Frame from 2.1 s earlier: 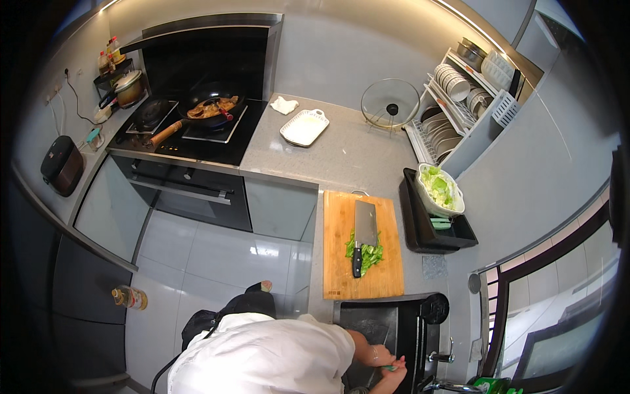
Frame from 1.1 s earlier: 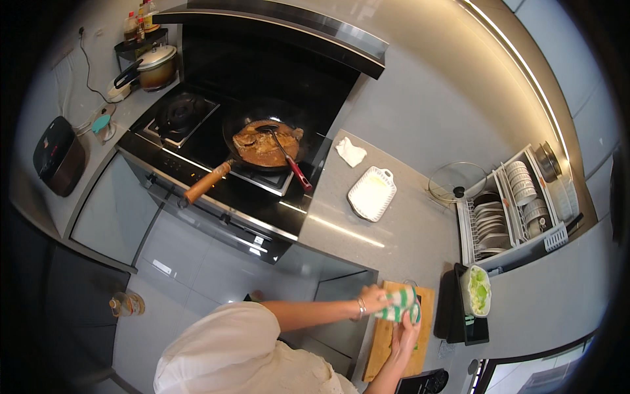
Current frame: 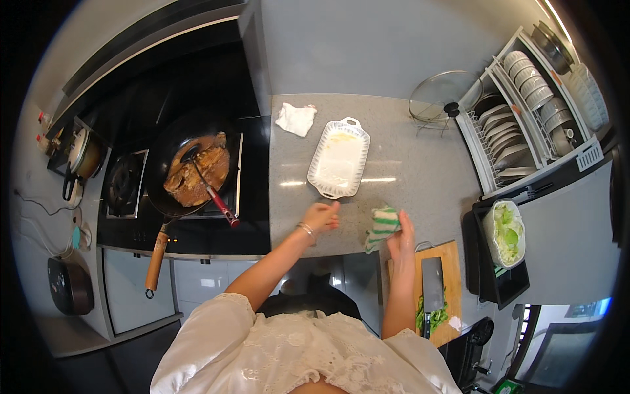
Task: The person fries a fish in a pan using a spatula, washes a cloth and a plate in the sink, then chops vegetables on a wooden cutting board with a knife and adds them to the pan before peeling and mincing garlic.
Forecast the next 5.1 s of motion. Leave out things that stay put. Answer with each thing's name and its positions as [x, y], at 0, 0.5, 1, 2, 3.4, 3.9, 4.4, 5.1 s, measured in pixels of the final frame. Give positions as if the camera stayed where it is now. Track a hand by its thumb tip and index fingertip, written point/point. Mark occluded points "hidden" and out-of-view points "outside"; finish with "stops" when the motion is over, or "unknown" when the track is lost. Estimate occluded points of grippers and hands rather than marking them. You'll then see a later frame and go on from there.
green and white striped cloth: [382, 227] [381, 224] [360, 200] [334, 162] [384, 221] [397, 239] [392, 298] [433, 376]
white rectangular serving plate: [339, 159] [340, 156] [350, 156] [369, 196] [341, 174] [335, 165] [337, 157] [337, 157]
left hand: [336, 206]/[334, 208] [325, 192]/[321, 182] [322, 199]/[323, 182] [315, 235]/[323, 216] [328, 203]/[329, 186] [328, 195]/[326, 183] [344, 217]/[350, 223] [456, 363]/[458, 366]
right hand: [400, 213]/[397, 213] [390, 213]/[388, 207] [371, 197]/[365, 184] [381, 187]/[369, 174] [394, 211]/[380, 205] [412, 237]/[400, 228] [406, 308]/[401, 288] [419, 386]/[423, 380]

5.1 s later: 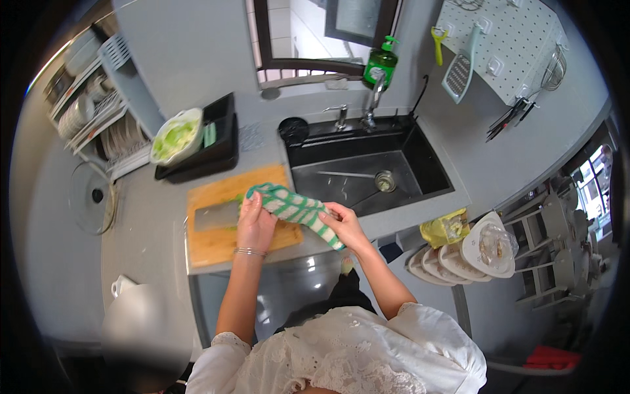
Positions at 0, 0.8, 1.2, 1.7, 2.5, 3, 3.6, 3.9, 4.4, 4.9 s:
green and white striped cloth: [295, 209] [371, 152] [357, 143] [353, 161] [363, 159] [358, 161] [368, 162] [364, 166] [359, 172] [355, 182]
left hand: [259, 194]/[267, 187] [360, 148]/[362, 148] [355, 153]/[352, 152] [335, 167]/[348, 173] [364, 163]/[366, 165] [356, 163]/[361, 168] [362, 166]/[367, 167] [369, 171]/[366, 176] [360, 188]/[352, 183] [354, 184]/[344, 177]
right hand: [322, 216]/[318, 210] [365, 136]/[362, 132] [357, 145]/[355, 147] [354, 161]/[351, 161] [355, 154]/[346, 155] [363, 138]/[365, 139] [358, 147]/[345, 141] [344, 158]/[338, 165] [354, 161]/[352, 163] [351, 178]/[347, 179]

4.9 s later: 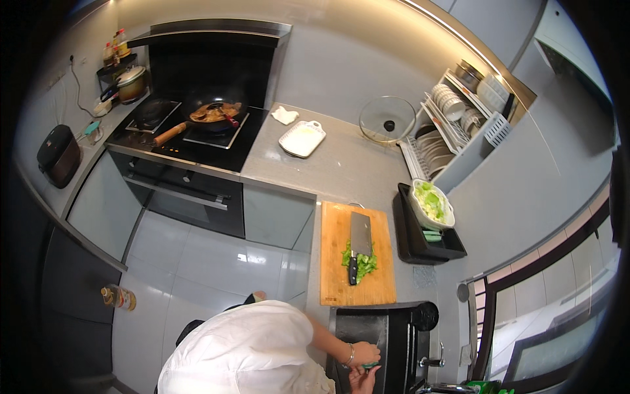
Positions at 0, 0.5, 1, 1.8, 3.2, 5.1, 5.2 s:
green and white striped cloth: [366, 366] [359, 289] [272, 229] [254, 200] [355, 170] stops
cleaver with black handle: [359, 239] [359, 239] [359, 239] [359, 239] hidden [386, 267] [386, 275]
left hand: [363, 367]/[372, 359] [339, 271]/[339, 275] [254, 210]/[260, 199] [250, 170]/[258, 182] [173, 239]/[175, 237] [349, 261]/[358, 248] [353, 264]/[362, 250]
right hand: [370, 365]/[369, 362] [332, 314]/[347, 303] [263, 214]/[268, 210] [248, 175]/[245, 184] [245, 130]/[244, 129] [365, 303]/[378, 300] [362, 309]/[375, 307]

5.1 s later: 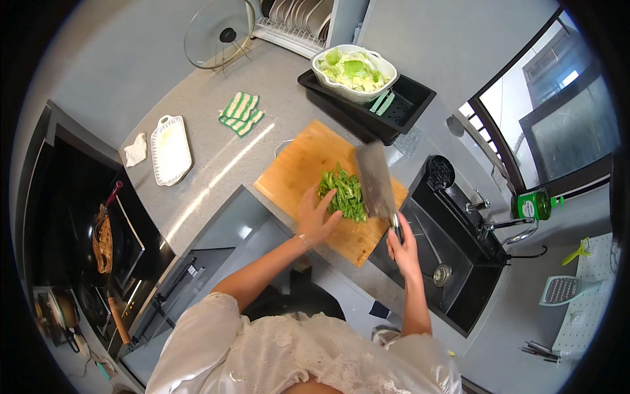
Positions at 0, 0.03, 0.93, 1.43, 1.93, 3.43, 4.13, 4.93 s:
cleaver with black handle: [377, 185] [385, 191] [314, 188] [82, 213] [80, 225] [392, 210] [365, 230] [224, 203]
chopped green vegetables: [344, 193] [345, 194] [346, 160] [98, 186] [109, 241] [103, 245] stops
left hand: [338, 213]/[332, 191] [344, 210]/[337, 188] [359, 175]/[353, 155] [111, 179]/[99, 172] [88, 226]/[89, 228] [333, 184]/[337, 181] [312, 200]/[320, 193] [229, 207]/[230, 200]
right hand: [390, 234]/[395, 215] [393, 239]/[399, 222] [360, 227]/[368, 211] [142, 217]/[141, 194] [112, 227]/[101, 213] [375, 259]/[384, 245] [349, 278]/[359, 264] [289, 237]/[291, 217]

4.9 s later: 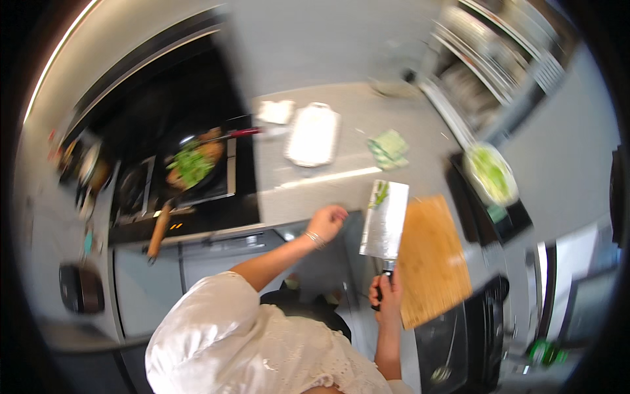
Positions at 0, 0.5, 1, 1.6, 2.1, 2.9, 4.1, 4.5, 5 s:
cleaver with black handle: [385, 225] [197, 142] [236, 130] [431, 255] [405, 230] [403, 258] [442, 261] [464, 341] [410, 254]
left hand: [338, 219]/[342, 215] [260, 233]/[262, 230] [266, 229]/[268, 226] [329, 258]/[334, 257] [362, 246]/[366, 243] [376, 244]/[383, 243] [367, 231]/[373, 230] [360, 228]/[365, 227] [365, 209]/[372, 206]
right hand: [381, 276]/[387, 260] [227, 168]/[223, 144] [260, 177]/[268, 155] [408, 287]/[418, 278] [381, 264]/[394, 256] [375, 294]/[392, 293] [416, 282]/[428, 284] [436, 334]/[442, 337] [381, 282]/[396, 281]

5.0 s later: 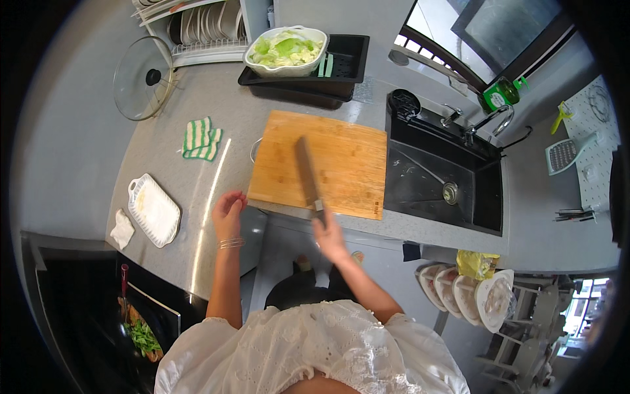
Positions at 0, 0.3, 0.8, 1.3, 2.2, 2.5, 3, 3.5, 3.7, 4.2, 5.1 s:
cleaver with black handle: [308, 176] [425, 167] [377, 164] [432, 168] [442, 170] [447, 163] [442, 158] [449, 162] [449, 163] [431, 160] [334, 150]
faucet handle: [468, 137] [468, 137] [468, 137] [468, 137] [478, 137] [486, 137] [508, 147] [508, 147] [508, 147] [474, 135] hidden
left hand: [238, 201]/[239, 193] [254, 206]/[255, 199] [290, 190]/[291, 183] [350, 193]/[349, 189] [428, 186]/[423, 178] [435, 176]/[430, 168] [438, 175]/[435, 169] [439, 158]/[437, 166] [436, 155]/[435, 166] [421, 179]/[417, 172] [329, 177]/[323, 170]
right hand: [319, 220]/[327, 203] [410, 198]/[416, 192] [371, 212]/[378, 198] [419, 207]/[427, 196] [456, 137]/[456, 137] [458, 139]/[459, 140] [456, 141]/[451, 144] [472, 149]/[467, 148] [473, 150]/[469, 149] [453, 133]/[451, 134] [439, 181]/[439, 176]

